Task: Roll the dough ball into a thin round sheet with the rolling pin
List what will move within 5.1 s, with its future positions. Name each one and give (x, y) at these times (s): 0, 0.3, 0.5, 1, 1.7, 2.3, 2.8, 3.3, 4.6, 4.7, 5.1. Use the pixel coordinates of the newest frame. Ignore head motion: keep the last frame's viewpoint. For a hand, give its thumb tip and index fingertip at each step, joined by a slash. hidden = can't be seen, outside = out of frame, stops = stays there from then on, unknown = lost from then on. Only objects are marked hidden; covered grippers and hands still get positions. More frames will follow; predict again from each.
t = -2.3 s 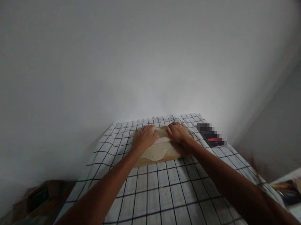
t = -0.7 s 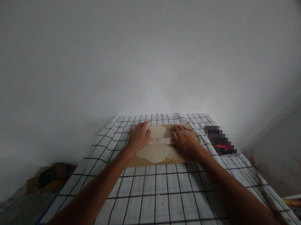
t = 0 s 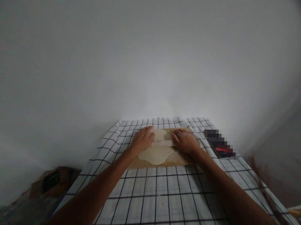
wooden rolling pin: (163, 144) (164, 139) (165, 137) (165, 139) (166, 140) (166, 142) (166, 142) (165, 148) (168, 137) (167, 136) (168, 140)
left hand: (152, 133)/(154, 128) (154, 123)/(152, 127) (154, 123)/(153, 127) (153, 126)/(154, 126) (152, 130)/(154, 126) (153, 132)/(155, 127) (156, 140)/(157, 133) (160, 152)/(159, 140) (161, 122)/(161, 126) (159, 124)/(160, 126) (156, 137)/(158, 132)
right hand: (173, 134)/(173, 135) (177, 131)/(177, 133) (180, 132)/(177, 129) (181, 135)/(176, 131) (181, 136)/(176, 132) (182, 136)/(176, 133) (181, 137)/(176, 134) (178, 136)/(175, 135) (183, 135)/(179, 132) stops

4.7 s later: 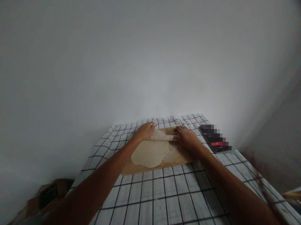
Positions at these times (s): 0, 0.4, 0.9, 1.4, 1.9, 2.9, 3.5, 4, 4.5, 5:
wooden rolling pin: (164, 137) (164, 142) (164, 144) (166, 137) (169, 135) (164, 147) (167, 141) (172, 136) (168, 141) (165, 150)
left hand: (154, 126)/(156, 127) (152, 139)/(154, 134) (155, 146)/(158, 138) (161, 123)/(160, 129) (173, 116)/(168, 126) (152, 159)/(157, 144) (165, 129)/(167, 125) (175, 120)/(173, 122) (160, 135)/(161, 128) (152, 165)/(158, 149)
right hand: (178, 135)/(175, 132) (179, 134)/(175, 133) (176, 134)/(175, 135) (172, 136)/(172, 137) unknown

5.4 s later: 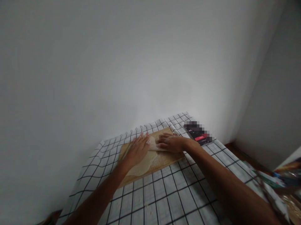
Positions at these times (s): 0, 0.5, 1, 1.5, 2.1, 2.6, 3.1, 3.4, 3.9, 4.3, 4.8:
wooden rolling pin: (155, 148) (160, 140) (156, 148) (154, 154) (157, 144) (160, 153) (161, 160) (154, 165) (150, 166) stops
flat sheet of dough: (142, 159) (143, 157) (142, 157) (139, 154) (142, 158) (140, 153) (140, 153) stops
left hand: (148, 143)/(151, 136) (156, 133)/(159, 128) (149, 148)/(151, 141) (148, 170)/(148, 154) (150, 140)/(152, 134) (147, 160)/(152, 150) (148, 174)/(148, 158) (144, 175)/(147, 160) (144, 175)/(145, 167) (143, 175)/(143, 172) (141, 178)/(148, 167)
right hand: (160, 148)/(157, 147) (162, 139)/(161, 141) (161, 154)/(159, 148) (162, 157)/(159, 149) (161, 146)/(160, 143) (162, 146)/(161, 146) (159, 149)/(158, 147) (154, 168)/(154, 159) (155, 176)/(156, 160) (156, 176)/(156, 160) (157, 179)/(157, 162)

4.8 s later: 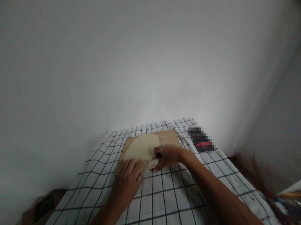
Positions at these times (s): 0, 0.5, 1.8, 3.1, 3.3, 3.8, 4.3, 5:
wooden rolling pin: (151, 164) (163, 143) (168, 132) (171, 128) (171, 129) (166, 131) (160, 147) (155, 152)
flat sheet of dough: (142, 149) (143, 153) (140, 133) (150, 148) (149, 146) (152, 148) (152, 147) (150, 148)
left hand: (141, 171)/(149, 163) (140, 169)/(138, 154) (136, 121)/(137, 123) (156, 145)/(159, 136) (159, 156)/(162, 144) (151, 149)/(152, 139) (142, 142)/(145, 137) (143, 147)/(151, 138)
right hand: (156, 175)/(158, 160) (165, 148)/(168, 146) (167, 135)/(172, 134) (170, 131)/(174, 132) (170, 132)/(174, 133) (168, 135)/(171, 135) (165, 152)/(166, 147) (160, 155)/(160, 151)

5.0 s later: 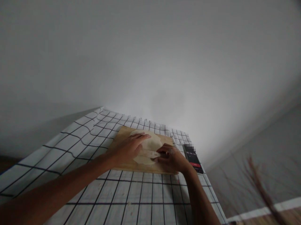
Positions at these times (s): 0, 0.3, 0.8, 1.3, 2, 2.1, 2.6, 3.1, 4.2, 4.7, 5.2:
wooden rolling pin: (151, 154) (153, 154) (160, 153) (159, 159) (160, 152) (160, 152) (160, 152) (159, 152) (159, 149) (157, 145) (159, 148)
left hand: (141, 144)/(151, 138) (140, 144)/(154, 136) (150, 142)/(153, 136) (150, 148)/(154, 141) (152, 143)/(153, 137) (152, 144)/(154, 137) (151, 142)/(153, 136) (149, 141)/(151, 137) (151, 141)/(153, 137) (150, 139)/(152, 136) (151, 141)/(153, 139)
right hand: (156, 160)/(157, 156) (160, 146)/(159, 146) (169, 149)/(166, 147) (169, 161)/(166, 155) (170, 143)/(168, 142) (169, 147)/(167, 146) (170, 143)/(168, 143) (171, 149)/(168, 145) (170, 145)/(168, 143) (166, 138)/(164, 137) (170, 143)/(168, 140)

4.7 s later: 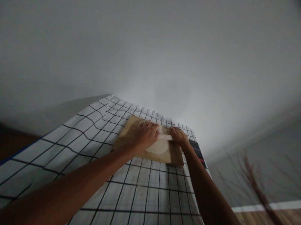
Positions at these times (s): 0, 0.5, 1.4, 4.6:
left hand: (159, 131)/(160, 128) (159, 133)/(160, 131) (159, 132)/(160, 131) (157, 139)/(161, 133)
right hand: (172, 131)/(170, 130) (176, 137)/(173, 134) (174, 135)/(171, 131) (172, 130)/(170, 130)

